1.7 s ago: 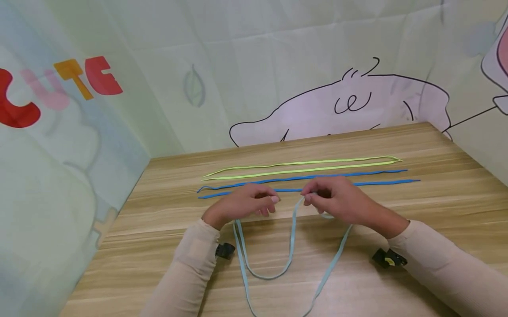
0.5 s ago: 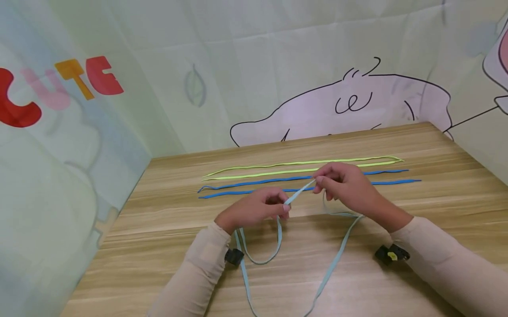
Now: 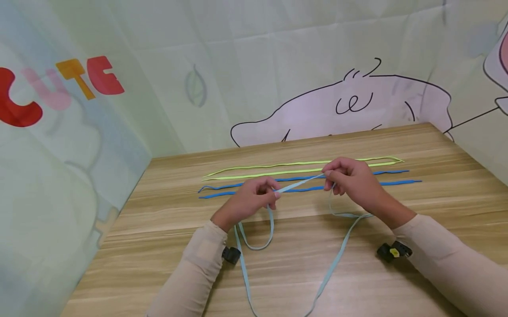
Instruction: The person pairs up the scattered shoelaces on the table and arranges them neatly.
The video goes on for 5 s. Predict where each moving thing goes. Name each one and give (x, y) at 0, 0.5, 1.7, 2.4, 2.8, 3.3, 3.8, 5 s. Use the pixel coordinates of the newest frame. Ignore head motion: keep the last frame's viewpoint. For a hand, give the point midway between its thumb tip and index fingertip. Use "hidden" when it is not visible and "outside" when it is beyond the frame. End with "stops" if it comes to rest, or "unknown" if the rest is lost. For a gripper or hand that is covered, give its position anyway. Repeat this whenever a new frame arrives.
light blue shoelace: (272, 225) (272, 222) (268, 183) (287, 179) (290, 177) (293, 176) (299, 177) (302, 182)
left hand: (271, 192) (268, 194) (252, 188) (232, 179) (226, 178) (222, 180) (222, 183) (210, 184)
right hand: (313, 173) (314, 172) (322, 168) (332, 173) (338, 172) (347, 169) (357, 167) (376, 161)

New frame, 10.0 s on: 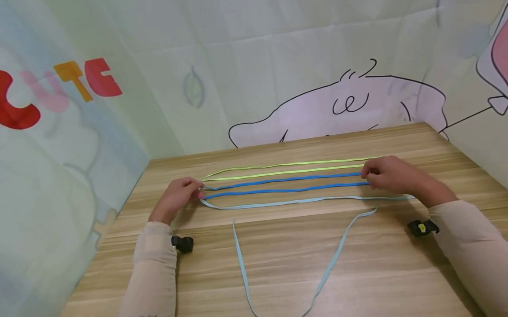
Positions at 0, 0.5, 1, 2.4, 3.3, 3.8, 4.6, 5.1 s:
light blue shoelace: (306, 313) (306, 313) (306, 313) (285, 309) (281, 277) (290, 251) (286, 243) (274, 231)
left hand: (194, 184) (197, 180) (208, 181) (223, 181) (283, 211) (287, 206) (281, 200) (266, 196)
right hand: (354, 178) (339, 189) (322, 216) (312, 240) (300, 206) (302, 195) (304, 193) (308, 188)

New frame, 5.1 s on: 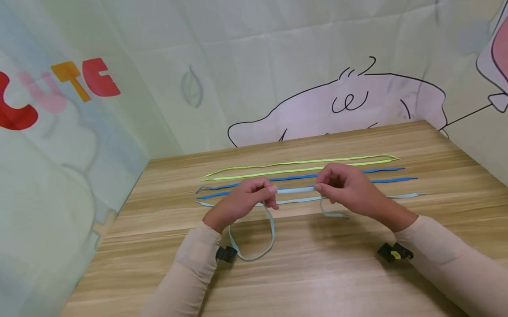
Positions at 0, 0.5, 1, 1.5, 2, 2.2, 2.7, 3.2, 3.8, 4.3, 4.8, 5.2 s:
light blue shoelace: (273, 231) (264, 220) (256, 206) (259, 181) (269, 175) (273, 174) (280, 175) (287, 176) (290, 179) (295, 190) (297, 199) (299, 200)
left hand: (265, 196) (254, 193) (247, 190) (236, 186) (222, 183) (218, 183) (213, 184) (212, 185) (208, 191) (211, 197) (212, 199) (212, 202)
right hand: (307, 187) (310, 186) (319, 178) (325, 172) (334, 166) (336, 164) (343, 164) (350, 165) (353, 169) (360, 177) (363, 188) (368, 194)

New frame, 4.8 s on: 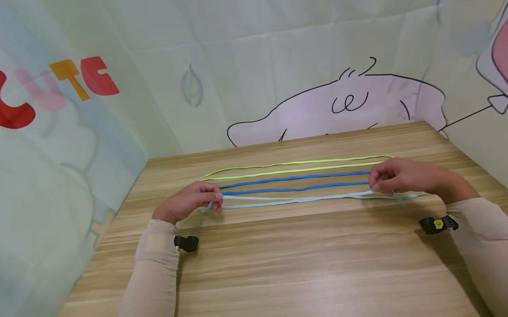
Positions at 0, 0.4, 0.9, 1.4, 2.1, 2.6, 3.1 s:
light blue shoelace: (297, 199) (298, 200) (300, 205) (300, 208) (301, 214) stops
left hand: (212, 199) (211, 202) (212, 207) (207, 210) (200, 218) (201, 215) (201, 213)
right hand: (363, 188) (368, 195) (377, 200) stops

